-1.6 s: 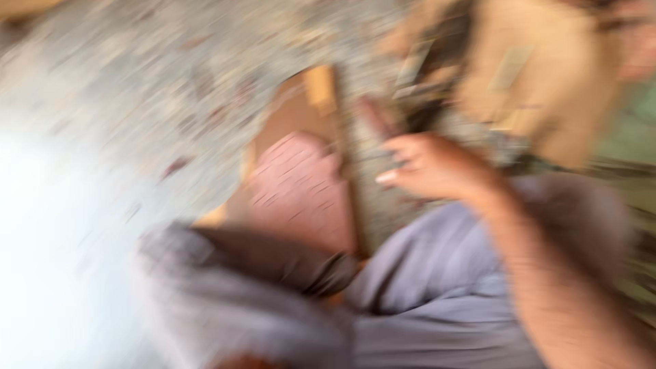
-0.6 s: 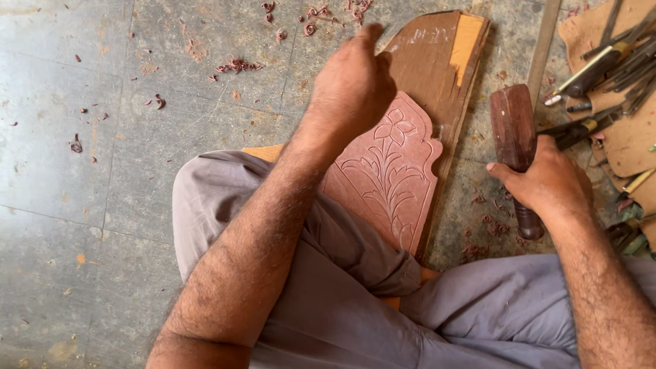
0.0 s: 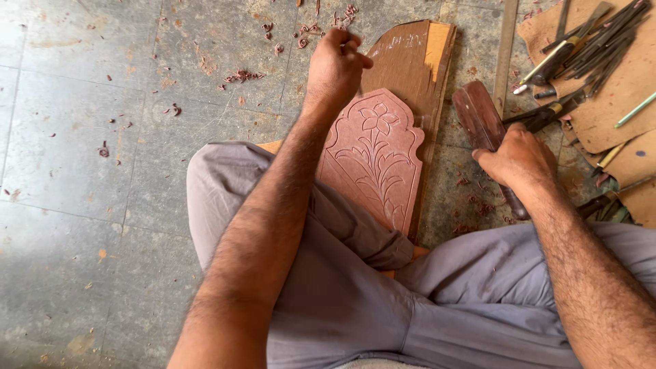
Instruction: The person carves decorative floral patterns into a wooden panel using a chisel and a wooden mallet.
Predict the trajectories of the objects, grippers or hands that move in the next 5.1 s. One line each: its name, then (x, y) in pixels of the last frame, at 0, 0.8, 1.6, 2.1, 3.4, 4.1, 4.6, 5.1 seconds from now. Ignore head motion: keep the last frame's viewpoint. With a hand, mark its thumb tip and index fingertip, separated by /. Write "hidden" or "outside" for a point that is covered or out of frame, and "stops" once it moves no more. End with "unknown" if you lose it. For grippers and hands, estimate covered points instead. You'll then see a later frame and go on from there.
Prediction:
dark wooden mallet: (491, 148) (493, 121) (423, 38) (445, 88) (455, 80) (433, 14) (446, 14) (460, 14)
thin metal chisel: (356, 70) (357, 91) (361, 88) (364, 83) (366, 74) (373, 73) (377, 71) (362, 71)
left hand: (350, 44)/(359, 40) (360, 87)/(356, 88) (371, 85)/(368, 85) (371, 86)/(371, 80) (374, 78)/(369, 73) (378, 77)/(377, 73) (383, 78)/(383, 74) (372, 72)/(370, 67)
right hand: (477, 155)/(509, 143) (476, 132)/(505, 102) (409, 44)/(386, 20) (439, 107)/(442, 60) (443, 92)/(466, 50) (442, 24)/outside unknown

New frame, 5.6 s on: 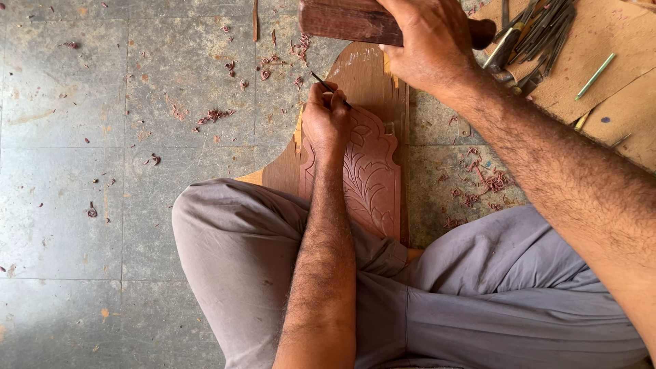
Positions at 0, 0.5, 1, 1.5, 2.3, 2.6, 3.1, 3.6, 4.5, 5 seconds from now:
dark wooden mallet: (392, 23) (372, 17) (376, 34) (353, 11) (431, 104) (435, 99) (432, 93) (444, 121) stops
thin metal chisel: (330, 89) (336, 88) (337, 90) (340, 84) (333, 81) (295, 65) (165, 120) (181, 108) hidden hidden
left hand: (340, 93)/(336, 88) (341, 92)/(341, 87) (346, 90)/(341, 87) (344, 89)/(342, 85) (345, 81)/(345, 79) (304, 60)/(303, 57) (172, 110)/(167, 106) (182, 98)/(178, 94) (179, 221)/(202, 216) (147, 138)/(157, 133)
right hand: (383, 49)/outside (363, 42)/outside (370, 40)/(339, 18) (355, 25)/outside (416, 117)/(434, 84) (424, 114)/(449, 89) (424, 124)/(457, 79) (411, 232)/(433, 183) unknown

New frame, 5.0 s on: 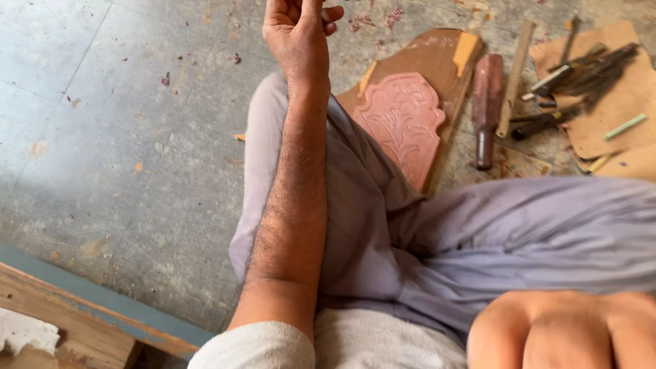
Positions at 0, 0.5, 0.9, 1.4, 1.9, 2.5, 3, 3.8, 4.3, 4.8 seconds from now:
dark wooden mallet: (486, 111) (486, 111) (486, 111) (486, 111) (467, 119) (480, 69) (444, 36) (432, 32) (426, 27) hidden
thin metal chisel: hidden hidden (342, 22) (339, 14) outside (369, 38) (382, 68) (387, 67) (387, 68) (395, 73)
left hand: outside outside (345, 1)/(348, 8) (332, 17)/(334, 10) (345, 12)/(355, 9) (398, 92)/(404, 90) (385, 68)/(382, 60) (391, 71)/(390, 65) (393, 72)/(390, 67) (398, 79)/(397, 73)

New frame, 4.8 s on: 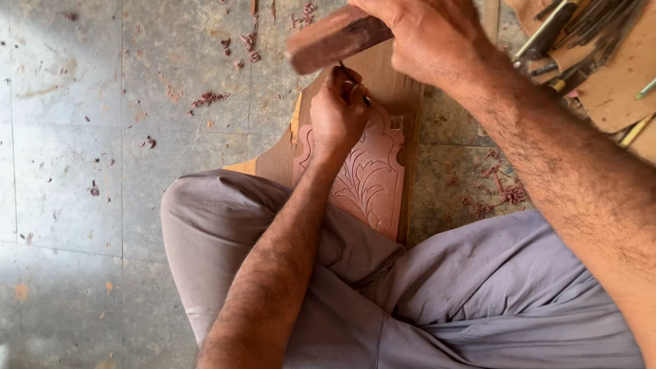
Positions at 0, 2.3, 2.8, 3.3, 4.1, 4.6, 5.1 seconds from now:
dark wooden mallet: hidden (387, 24) (390, 26) (387, 29) (396, 26) (397, 22) (401, 15)
left hand: (360, 87)/(356, 80) (358, 90)/(353, 86) (359, 91)/(356, 87) (360, 94)/(358, 90) (365, 95)/(363, 91) stops

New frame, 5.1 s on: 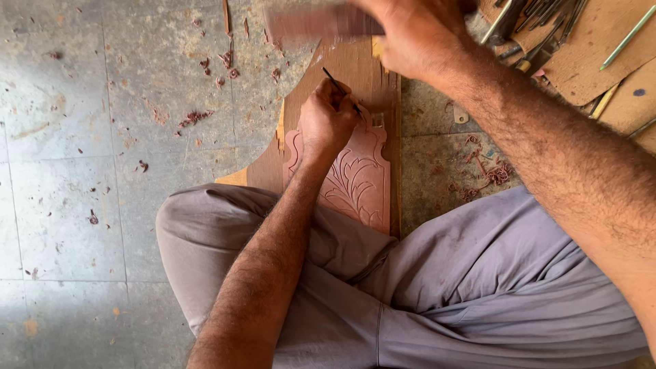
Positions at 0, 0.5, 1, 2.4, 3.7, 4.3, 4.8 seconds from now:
dark wooden mallet: (369, 18) (381, 20) hidden (405, 22) (436, 13) (403, 34) (403, 34)
thin metal chisel: (341, 90) (346, 89) (349, 89) (356, 85) (349, 74) (357, 83) (359, 82)
left hand: (346, 100)/(347, 94) (350, 99)/(350, 92) (351, 100)/(352, 93) (360, 99)/(360, 92) (354, 90)/(359, 78) (362, 100)/(362, 90) (363, 102)/(364, 93)

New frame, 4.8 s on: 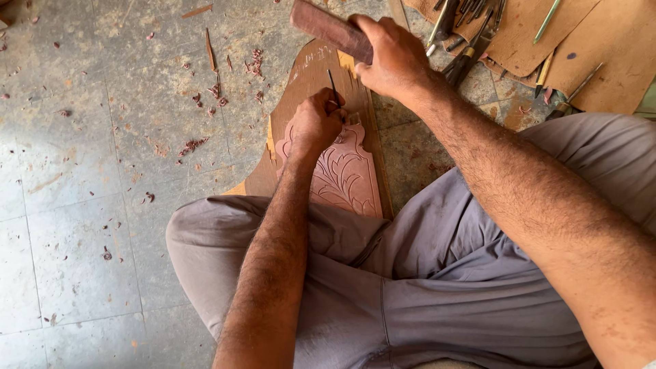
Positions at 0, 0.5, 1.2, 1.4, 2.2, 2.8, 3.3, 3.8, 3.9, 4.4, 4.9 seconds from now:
dark wooden mallet: (367, 47) (371, 51) (387, 58) (393, 62) (398, 65) (398, 65) (388, 64) (376, 59) (381, 70) (392, 73) (393, 73)
thin metal chisel: (335, 94) (338, 94) (341, 92) (342, 95) (344, 96) (323, 124) (332, 103) (338, 104) (341, 105) (346, 104) (323, 106)
left hand: (341, 112)/(341, 104) (342, 112)/(342, 103) (343, 113)/(345, 106) (342, 113)/(345, 106) (346, 117)/(348, 110) (339, 134)/(340, 129) (335, 111)/(336, 107) (339, 115)/(343, 107) (341, 117)/(344, 109) (343, 117)/(348, 112) (325, 127)/(327, 126)
right hand: (366, 67)/(353, 30) (373, 74)/(363, 35) (386, 76)/(378, 46) (387, 78)/(381, 44) (396, 83)/(392, 47) (398, 92)/(405, 57) (377, 89)/(394, 48) (373, 82)/(369, 38) (377, 87)/(364, 43) (384, 94)/(373, 52) (387, 97)/(391, 55)

